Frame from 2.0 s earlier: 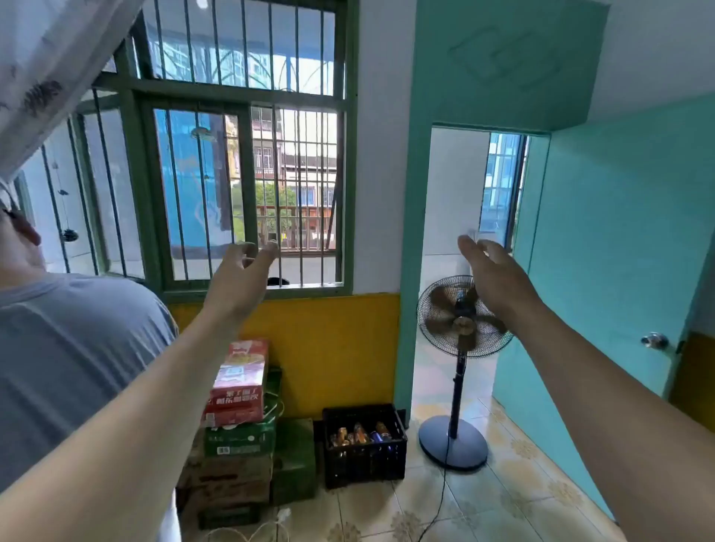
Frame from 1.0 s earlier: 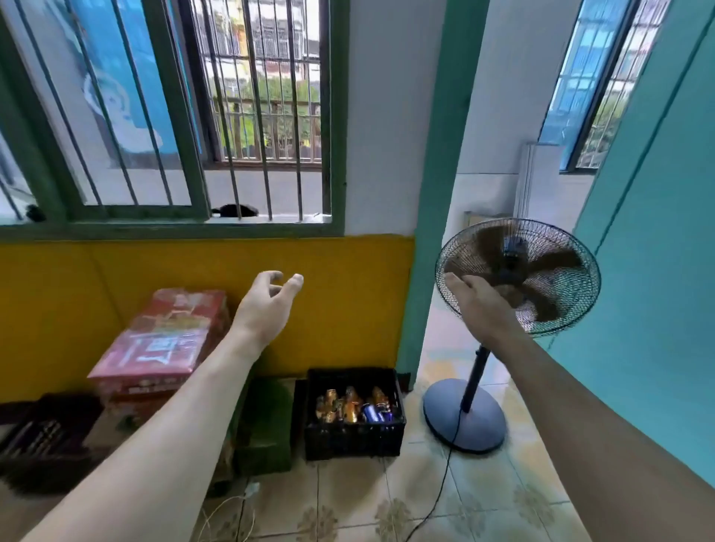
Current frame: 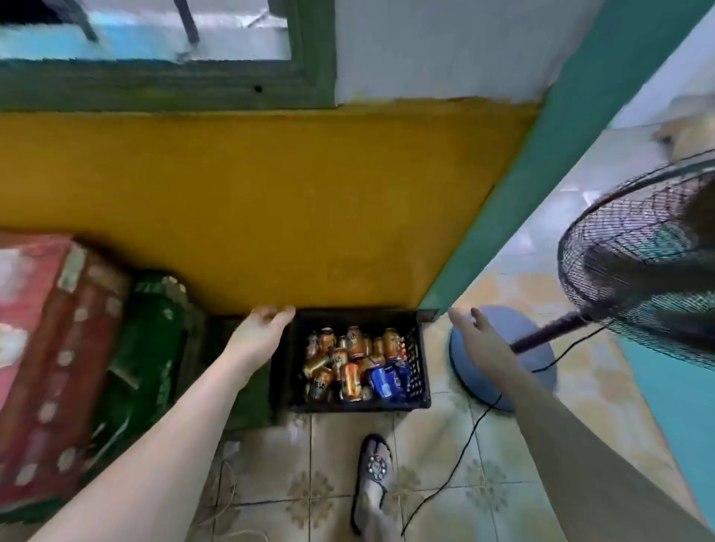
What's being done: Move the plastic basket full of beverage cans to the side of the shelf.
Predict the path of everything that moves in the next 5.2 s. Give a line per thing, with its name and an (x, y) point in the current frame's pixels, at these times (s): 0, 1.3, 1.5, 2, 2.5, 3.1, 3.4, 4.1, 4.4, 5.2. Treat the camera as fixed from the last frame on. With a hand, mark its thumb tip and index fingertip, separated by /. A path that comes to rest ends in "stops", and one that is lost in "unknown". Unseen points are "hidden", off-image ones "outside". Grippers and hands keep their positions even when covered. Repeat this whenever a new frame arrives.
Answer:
black plastic basket: (355, 361) (356, 370) (357, 373) (367, 383) (321, 402) outside outside outside hidden hidden
left hand: (292, 301)/(279, 303) (289, 337)/(299, 351) (288, 340)/(297, 355) (259, 353)/(273, 371) (131, 447)/(169, 464) outside unknown
right hand: (452, 304)/(469, 304) (409, 333)/(409, 347) (412, 338)/(413, 349) (434, 321)/(435, 337) (400, 294)/(408, 322) outside outside unknown

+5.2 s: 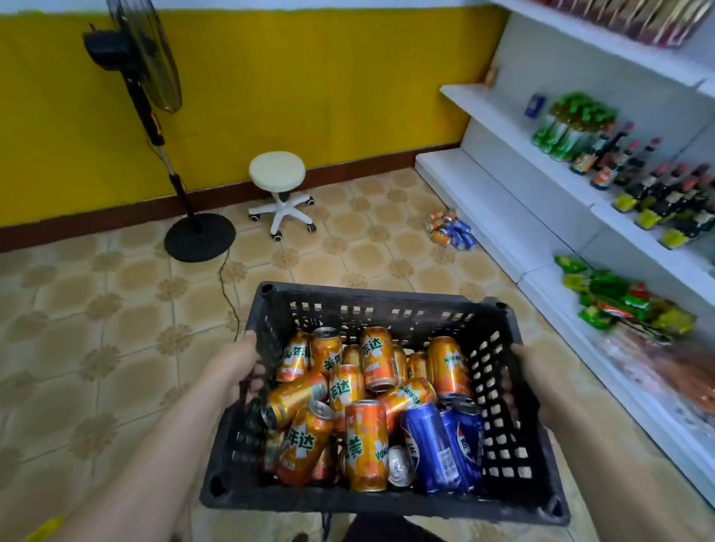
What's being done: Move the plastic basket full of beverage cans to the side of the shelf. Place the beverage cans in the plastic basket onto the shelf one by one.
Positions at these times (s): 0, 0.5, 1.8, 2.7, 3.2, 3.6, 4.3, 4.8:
black plastic basket: (383, 402) (397, 223) (416, 103) (413, 145) (411, 165) stops
orange Mirinda can: (366, 445) (366, 445) (366, 445) (366, 445) (366, 445) (366, 445) (366, 445) (400, 217)
left hand: (253, 329)/(262, 358) (311, 178)/(317, 195) (388, 72)/(385, 84) (408, 118)/(404, 124) (406, 140)/(402, 147) (409, 143)/(405, 150) (415, 146)/(415, 146) (417, 164)/(415, 165)
right hand: (510, 346)/(506, 372) (481, 186)/(477, 198) (460, 99)/(455, 99) (443, 147)/(437, 151) (441, 169)/(432, 173) (441, 175)/(434, 178) (438, 162)/(440, 167) (418, 171)/(420, 174)

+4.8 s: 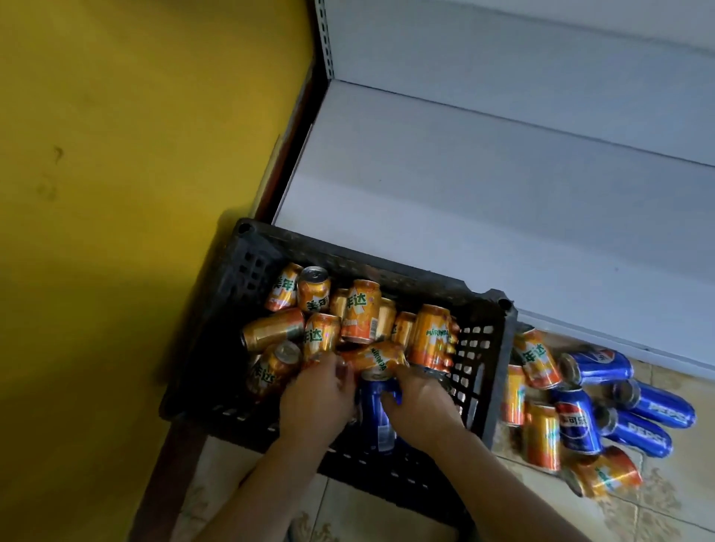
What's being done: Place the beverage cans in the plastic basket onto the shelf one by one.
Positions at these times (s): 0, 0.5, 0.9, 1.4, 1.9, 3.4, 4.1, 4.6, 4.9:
orange Mirinda can: (308, 397) (321, 393) (312, 345) hidden outside outside outside stops
left hand: (352, 371)/(343, 367) (338, 355)/(313, 342) (301, 271)/(326, 284) outside outside outside (363, 257)/(352, 234) (365, 359)/(360, 362) (348, 333)/(344, 343)
right hand: (382, 389)/(386, 371) (337, 358)/(324, 340) (308, 383)/(311, 299) unknown

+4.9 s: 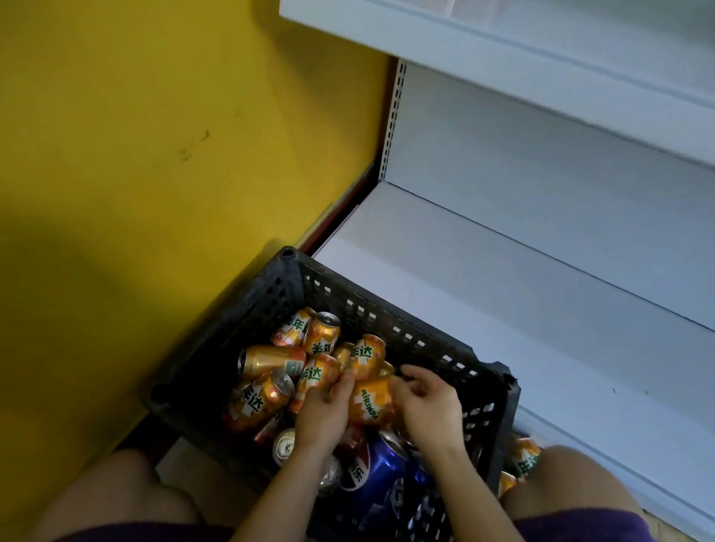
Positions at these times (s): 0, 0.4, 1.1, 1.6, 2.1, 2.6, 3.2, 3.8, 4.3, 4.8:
orange Mirinda can: (372, 400) (408, 329) outside outside outside outside stops
orange Mirinda can: (259, 400) (259, 400) hidden hidden hidden hidden hidden (283, 377) (389, 249) outside
left hand: (354, 367)/(343, 384) (374, 307)/(396, 315) (537, 79)/(525, 23) (522, 84)/outside (518, 80)/outside (527, 84)/outside (302, 350)/(301, 356) (294, 394)/(283, 353) (418, 251)/(396, 199) outside
right hand: (395, 377)/(400, 368) (378, 350)/(429, 277) outside outside outside outside (339, 324)/(332, 320) (296, 399)/(284, 359) (366, 308)/(378, 253) outside

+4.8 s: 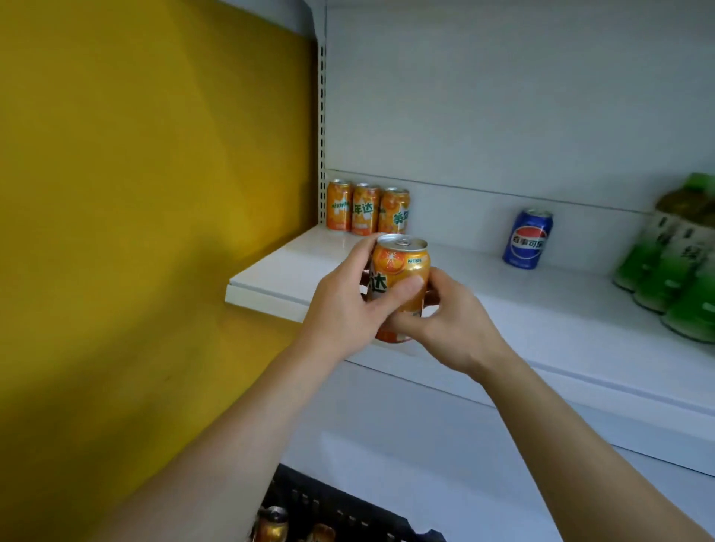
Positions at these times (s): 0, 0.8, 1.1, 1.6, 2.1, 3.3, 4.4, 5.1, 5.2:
orange Mirinda can: (397, 287) (430, 230) (426, 221) stops
orange Mirinda can: outside outside outside outside outside outside (472, 243) (453, 223) (454, 224)
left hand: (415, 268)/(392, 240) (395, 350)/(394, 276) (394, 348)/(395, 275) (395, 347)/(395, 276) (310, 382)/(315, 389) outside (459, 322)/(426, 285) (453, 327)/(430, 274) (453, 327)/(430, 273)
right hand: (383, 315)/(396, 284) (417, 237)/(443, 224) (412, 232)/(435, 226) (421, 238)/(434, 238) (345, 334)/(339, 338) outside (456, 231)/(485, 218) (440, 214)/(467, 208) (439, 215)/(468, 208)

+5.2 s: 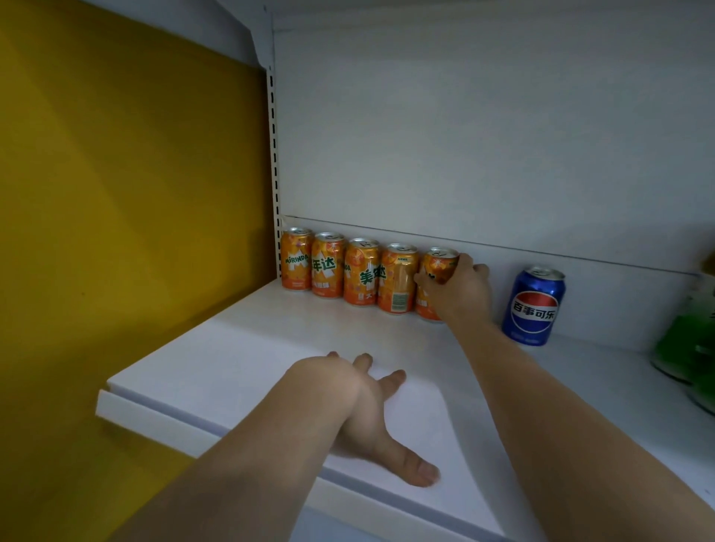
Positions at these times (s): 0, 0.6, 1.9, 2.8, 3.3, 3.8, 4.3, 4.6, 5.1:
orange Mirinda can: hidden hidden outside (474, 443) (485, 322) (477, 297) (474, 295) stops
left hand: (430, 472)/(402, 361) (431, 471)/(398, 364) outside outside/(452, 415) outside/(453, 403) outside/(455, 400) outside/(454, 401) outside/(432, 409) outside
right hand: (418, 273)/(454, 263) (428, 293)/(466, 272) outside (441, 467)/(494, 391) (481, 309)/(489, 290) (474, 287)/(481, 267) (484, 290)/(491, 260) (460, 345)/(463, 334) outside

